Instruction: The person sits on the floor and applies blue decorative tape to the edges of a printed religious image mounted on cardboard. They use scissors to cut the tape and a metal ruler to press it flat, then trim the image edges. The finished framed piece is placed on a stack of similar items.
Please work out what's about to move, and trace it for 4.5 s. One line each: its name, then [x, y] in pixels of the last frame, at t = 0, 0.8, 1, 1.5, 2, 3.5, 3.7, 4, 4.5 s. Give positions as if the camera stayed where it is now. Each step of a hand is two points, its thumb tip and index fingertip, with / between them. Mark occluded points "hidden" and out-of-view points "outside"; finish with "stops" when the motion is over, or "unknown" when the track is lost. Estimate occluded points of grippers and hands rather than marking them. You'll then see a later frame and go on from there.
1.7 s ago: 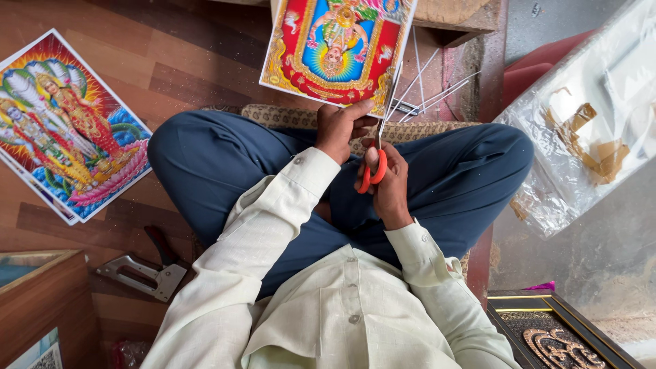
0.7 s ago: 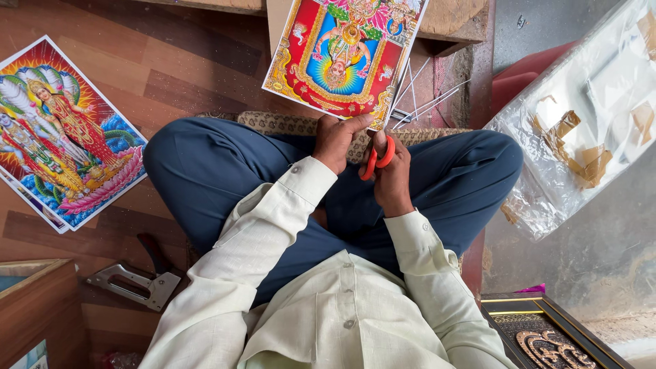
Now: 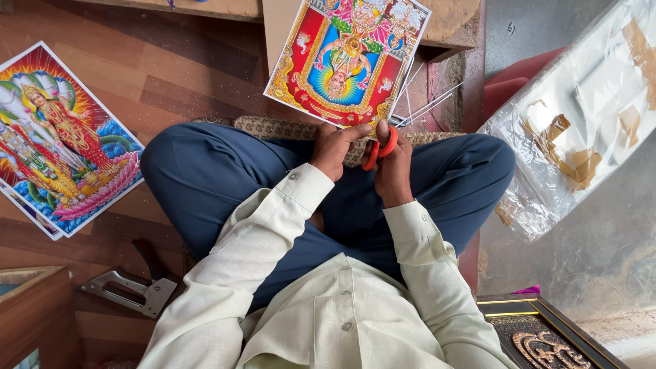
red and gold Lakshmi print: [350, 53] [354, 56] [358, 57] [357, 56] [358, 66] outside [319, 1] [326, 5] [322, 6]
orange-handled scissors: [391, 117] [401, 102] [412, 95] [413, 92] [423, 84] [396, 97] stops
right hand: [386, 121]/[374, 134] [396, 110]/[382, 122] [406, 101]/[390, 112] [406, 99]/[395, 107] [414, 89]/[404, 99] [376, 62]/[373, 55] [376, 64]/[377, 58] [377, 59]/[383, 53] [359, 90]/[372, 57]

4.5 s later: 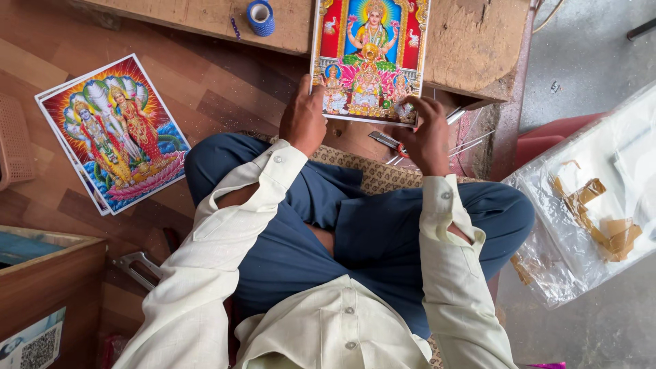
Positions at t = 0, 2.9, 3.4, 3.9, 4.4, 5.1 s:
right hand: [392, 127]/[410, 99] [490, 178]/[508, 174] [501, 182]/[517, 179] [554, 253]/[577, 246] [430, 148]/[437, 141] [422, 166]/[430, 153]

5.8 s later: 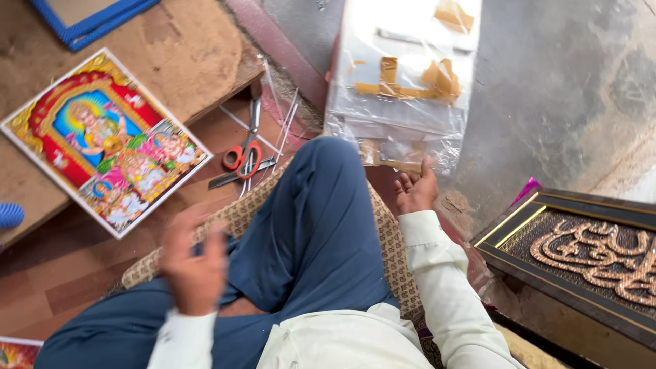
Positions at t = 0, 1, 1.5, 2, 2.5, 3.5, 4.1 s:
clear plastic sheet: hidden hidden hidden [407, 81] [426, 92] [102, 144] [120, 137]
left hand: [221, 223]/[207, 210] [420, 130]/[420, 124] [424, 123]/[425, 116] [428, 124]/[428, 105] [345, 139]/[300, 83] [138, 214]/[102, 196] [144, 212]/[95, 202]
right hand: [429, 159]/[420, 167] [394, 115]/[394, 105] [408, 47]/[408, 37] [396, 122]/[399, 114] [499, 59]/[496, 58] [144, 199]/[124, 193] [210, 130]/[216, 112]

